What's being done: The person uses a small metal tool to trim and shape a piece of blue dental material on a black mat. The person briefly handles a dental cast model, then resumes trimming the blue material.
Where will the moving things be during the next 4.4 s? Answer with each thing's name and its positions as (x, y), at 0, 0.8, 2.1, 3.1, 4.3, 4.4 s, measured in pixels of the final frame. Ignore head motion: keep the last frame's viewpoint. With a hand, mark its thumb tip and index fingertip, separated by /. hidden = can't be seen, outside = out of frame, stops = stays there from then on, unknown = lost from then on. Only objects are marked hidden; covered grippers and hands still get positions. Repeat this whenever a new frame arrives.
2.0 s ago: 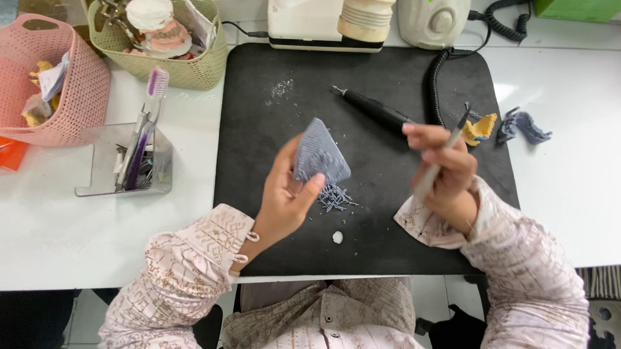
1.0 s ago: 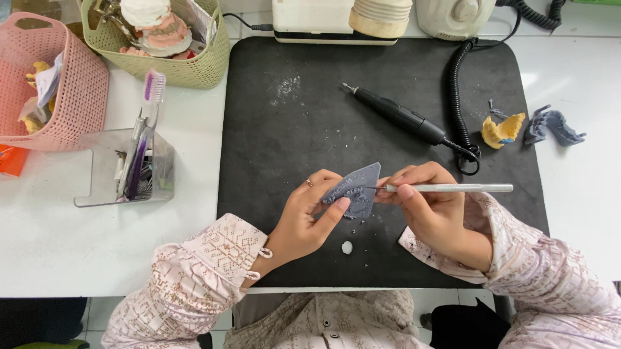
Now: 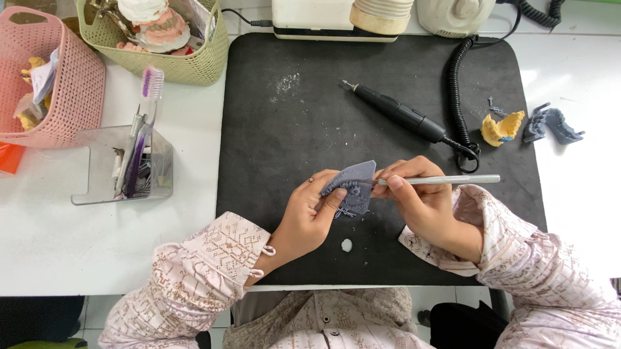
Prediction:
blue-gray textured dental piece: (353, 187) (351, 184) (322, 149) (353, 186) (360, 180) (360, 178)
silver metal craft knife: (430, 180) (427, 173) (588, 110) (421, 189) (417, 178) (417, 176)
left hand: (343, 192)/(352, 182) (343, 188)/(352, 181) (315, 156)/(325, 147) (344, 191)/(354, 176) (349, 175)/(363, 170) (348, 174)/(364, 168)
right hand: (396, 180)/(391, 178) (392, 175)/(388, 174) (538, 97)/(528, 93) (394, 188)/(392, 180) (392, 174)/(394, 170) (393, 172)/(393, 169)

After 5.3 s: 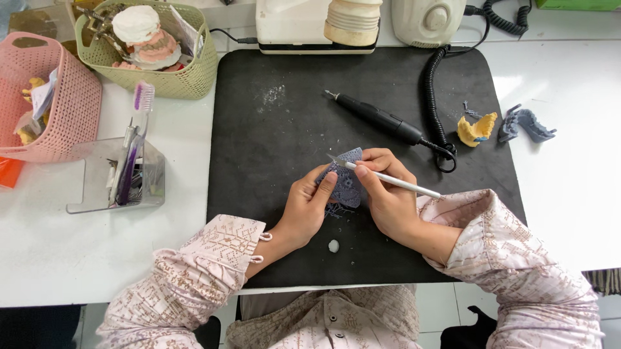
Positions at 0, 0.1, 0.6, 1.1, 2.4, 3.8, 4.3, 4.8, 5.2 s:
blue-gray textured dental piece: (344, 178) (343, 179) (336, 179) (332, 182) (338, 187) (338, 180) (337, 179) (337, 175) (333, 174)
silver metal craft knife: (387, 178) (387, 176) (393, 176) (394, 176) (396, 180) (387, 174) (383, 172) (389, 168) (394, 167)
left hand: (332, 175)/(347, 167) (330, 175)/(345, 167) (326, 178)/(339, 167) (325, 177)/(333, 168) (329, 180)/(342, 176) (329, 173)/(341, 168) (328, 172)/(340, 166) (325, 168)/(337, 160) (323, 168)/(334, 158)
right hand: (362, 171)/(364, 170) (363, 170)/(363, 168) (366, 176)/(365, 168) (370, 175)/(365, 168) (374, 175)/(373, 173) (365, 170)/(365, 167) (360, 170)/(358, 165) (370, 162)/(366, 160) (372, 160)/(368, 156)

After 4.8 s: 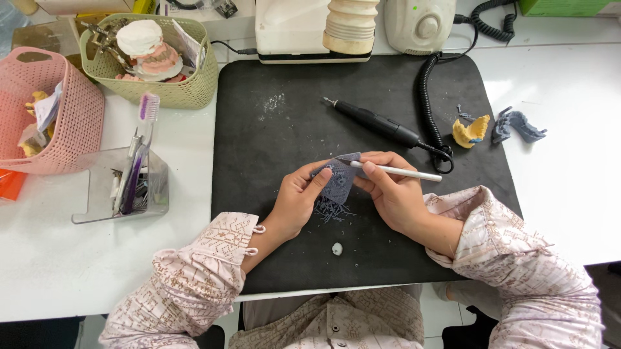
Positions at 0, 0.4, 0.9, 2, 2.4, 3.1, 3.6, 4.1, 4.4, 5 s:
silver metal craft knife: (389, 170) (394, 169) (398, 172) (365, 198) (376, 187) (402, 202) (391, 208) (387, 210) (387, 211) (401, 185)
left hand: (327, 171)/(339, 164) (325, 171)/(335, 161) (322, 171)/(333, 161) (339, 186)/(342, 173) (331, 181)/(335, 165) stops
right hand: (371, 165)/(367, 163) (373, 163)/(369, 159) (375, 167)/(372, 162) (348, 189)/(345, 188) (365, 176)/(359, 173) (363, 198)/(367, 187) (354, 200)/(359, 192) (352, 201)/(355, 193) (351, 202)/(354, 196) (368, 185)/(371, 176)

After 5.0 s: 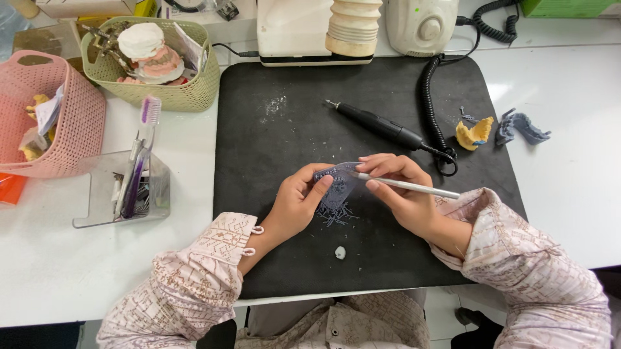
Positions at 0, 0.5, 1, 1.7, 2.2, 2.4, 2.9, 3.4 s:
blue-gray textured dental piece: (337, 184) (353, 184) (350, 181) (352, 179) (353, 178) (353, 178) (349, 178) (348, 176)
silver metal craft knife: (404, 184) (403, 178) (400, 172) (397, 175) (394, 175) (393, 175) (393, 173) (416, 179)
left hand: (330, 180)/(338, 172) (331, 184)/(350, 170) (327, 177)/(348, 170) (330, 176)/(350, 169) (331, 177)/(353, 169) (332, 176)/(353, 169) (326, 171)/(349, 169) (327, 172)/(346, 163)
right hand: (370, 185)/(373, 176) (375, 178)/(376, 171) (378, 171)/(381, 167) (376, 173)/(378, 167) (370, 174)/(372, 168) (367, 174)/(370, 167) (371, 172)/(372, 166) (386, 170)/(385, 162)

